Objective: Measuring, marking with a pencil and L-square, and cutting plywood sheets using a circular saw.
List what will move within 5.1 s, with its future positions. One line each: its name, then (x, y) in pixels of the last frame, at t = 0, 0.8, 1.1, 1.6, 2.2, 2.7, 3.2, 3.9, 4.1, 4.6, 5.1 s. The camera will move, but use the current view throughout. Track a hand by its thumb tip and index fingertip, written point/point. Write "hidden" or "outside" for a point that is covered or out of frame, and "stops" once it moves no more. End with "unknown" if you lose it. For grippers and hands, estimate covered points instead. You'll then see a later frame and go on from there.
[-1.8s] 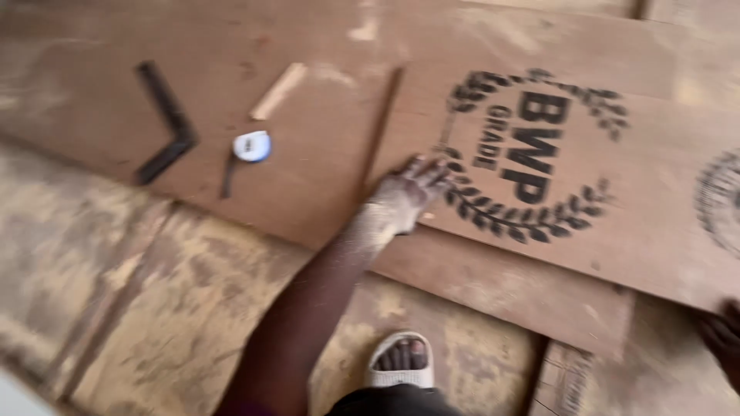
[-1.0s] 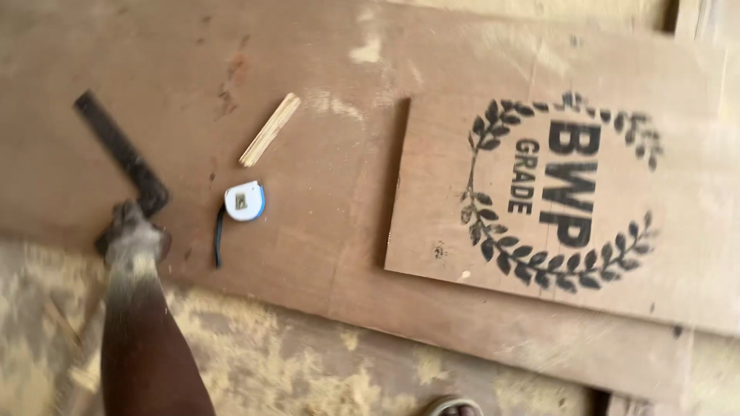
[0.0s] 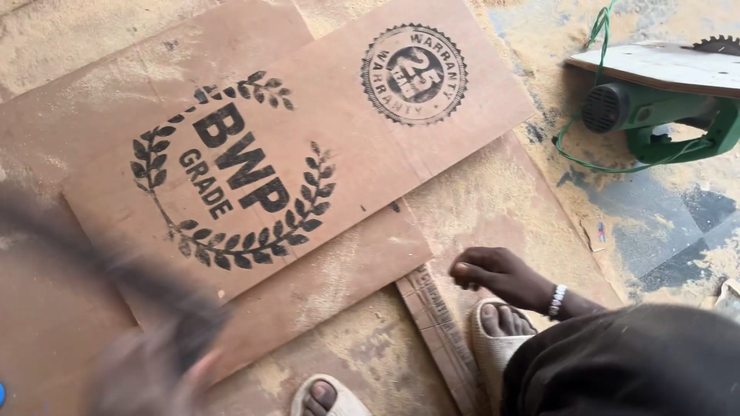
black metal L-square: (133, 275) (453, 142) (451, 130) (445, 135) (449, 136) (445, 137) (426, 153) (422, 157) (414, 160) (415, 161) (394, 173)
green circular saw with wooden base plate: (665, 102) (665, 102) (665, 102) (665, 102) (665, 102) (665, 102) (674, 126) (695, 201) (680, 196) (680, 131) (586, 180)
left hand: (248, 398)/(233, 353) (400, 256)/(399, 169) (385, 251)/(398, 173) (378, 257)/(393, 170) (377, 259)/(394, 168) (383, 259)/(395, 167) (383, 266)/(388, 172) (386, 271)/(387, 184) (382, 272)/(381, 186) (407, 257)/(398, 180) (424, 253)/(411, 169)
right hand: (461, 271)/(455, 276) (432, 190)/(430, 206) (426, 191)/(424, 206) (421, 195)/(413, 210) (422, 195)/(415, 213) (427, 198)/(418, 215) (700, 155)/(708, 139) (713, 239)/(668, 237) (706, 228)/(668, 223) outside (641, 177)/(640, 152)

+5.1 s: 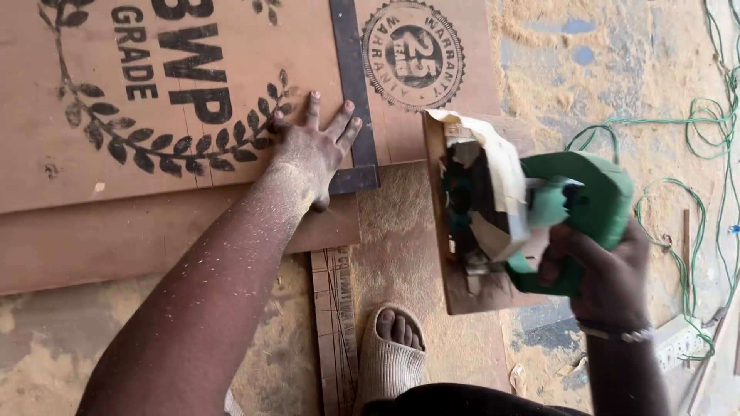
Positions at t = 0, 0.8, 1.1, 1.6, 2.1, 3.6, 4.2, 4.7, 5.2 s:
black metal L-square: (353, 92) (350, 106) (351, 107) (350, 108) (357, 112) stops
green circular saw with wooden base plate: (515, 214) (423, 202) (415, 194) (415, 202) (417, 204) (425, 201) (416, 192) (413, 183) (411, 174)
left hand: (323, 211)/(356, 116) (324, 221)/(351, 119) (319, 215)/(353, 121) (320, 210)/(354, 122) (326, 188)/(359, 124) (326, 177)/(360, 121) stops
right hand: (559, 233)/(567, 211) (525, 201)/(480, 221) (535, 189)/(475, 210) (526, 192)/(476, 219) (532, 194)/(478, 216) (542, 190)/(487, 215) (535, 185)/(487, 214) (530, 174)/(484, 204) (528, 164)/(482, 195)

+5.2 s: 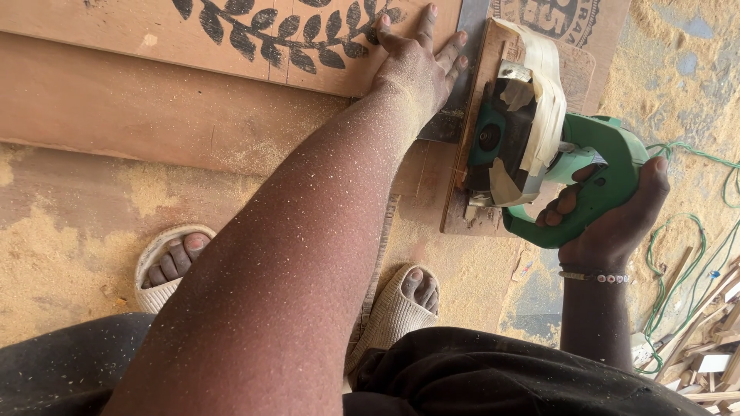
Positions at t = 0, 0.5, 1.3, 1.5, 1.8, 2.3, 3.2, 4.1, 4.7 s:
green circular saw with wooden base plate: (543, 134) (548, 117) (551, 95) (552, 89) (555, 82) (560, 74) (566, 68) (571, 55) (576, 47)
right hand: (665, 168)/(585, 183) (676, 150)/(591, 167) (685, 125)/(600, 144) (688, 119)/(602, 139) (691, 111)/(605, 135) (693, 99)/(608, 120) (700, 89)/(615, 114) (710, 77)/(622, 98) (715, 68)/(626, 91)

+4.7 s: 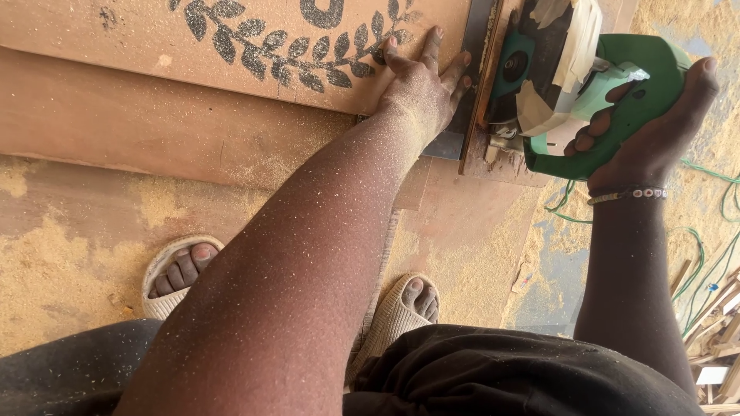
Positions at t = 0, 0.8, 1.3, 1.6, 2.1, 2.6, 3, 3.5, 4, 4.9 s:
black metal L-square: (476, 46) (478, 47) (476, 50) (477, 56) (473, 50) (479, 0) outside outside outside (465, 19)
green circular saw with wooden base plate: (571, 62) (577, 51) (575, 49) (574, 55) (640, 95) (658, 189) (628, 186) (587, 157) (552, 152) (554, 150)
left hand: (407, 117)/(467, 76) (408, 118)/(469, 78) (405, 117)/(467, 79) (401, 124)/(467, 84) (382, 70)/(434, 40) (400, 118)/(473, 23) (386, 113)/(466, 15) (380, 114)/(459, 21) (379, 114)/(456, 22) (382, 133)/(451, 35)
right hand: (715, 77)/(625, 103) (728, 67)/(635, 93) (726, 65)/(633, 93) (724, 61)/(626, 86) outside/(729, 80) outside outside/(687, 182) (713, 158)/(623, 165) (660, 156)/(584, 165) (656, 161)/(581, 169)

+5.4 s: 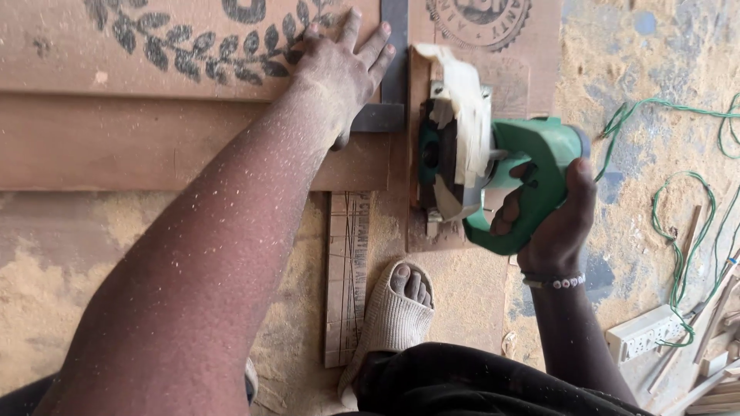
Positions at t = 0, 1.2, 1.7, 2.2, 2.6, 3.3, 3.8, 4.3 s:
black metal L-square: (394, 40) (387, 66) (391, 63) (392, 61) (394, 55) (391, 52) (392, 43) (390, 37)
green circular saw with wooden base plate: (486, 150) (469, 143) (471, 144) (471, 128) (474, 114) (471, 131) (471, 112) (470, 89)
left hand: (326, 148)/(386, 47) (332, 156)/(380, 49) (331, 149)/(382, 47) (325, 150)/(383, 44) (332, 150)/(383, 50) (331, 147)/(382, 46) (333, 118)/(385, 58) (339, 110)/(383, 57)
right hand: (584, 161)/(517, 173) (580, 151)/(514, 171) (583, 155)/(519, 182) (586, 138)/(520, 165) (589, 122)/(521, 152) (583, 143)/(518, 170) (587, 119)/(519, 147) (586, 94)/(518, 126)

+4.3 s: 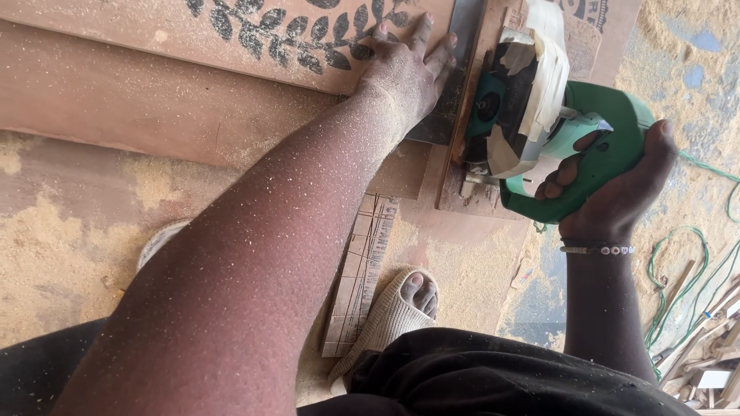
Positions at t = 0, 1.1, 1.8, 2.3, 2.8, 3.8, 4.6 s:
black metal L-square: (462, 40) (463, 38) (463, 36) (468, 42) (473, 27) outside hidden
green circular saw with wooden base plate: (543, 106) (558, 64) (564, 48) (573, 46) (687, 138) hidden (591, 267)
plywood panel stamped BWP GRADE: (338, 18) (338, 18) (338, 18) (338, 18) (338, 18) (338, 18) outside
left hand: (394, 105)/(450, 59) (391, 108)/(449, 71) (393, 114)/(452, 72) (386, 119)/(452, 73) (370, 122)/(457, 44) outside unknown
right hand: (670, 132)/(586, 153) (692, 80)/(604, 108) (700, 59)/(612, 86) (719, 33)/(624, 68) outside unknown

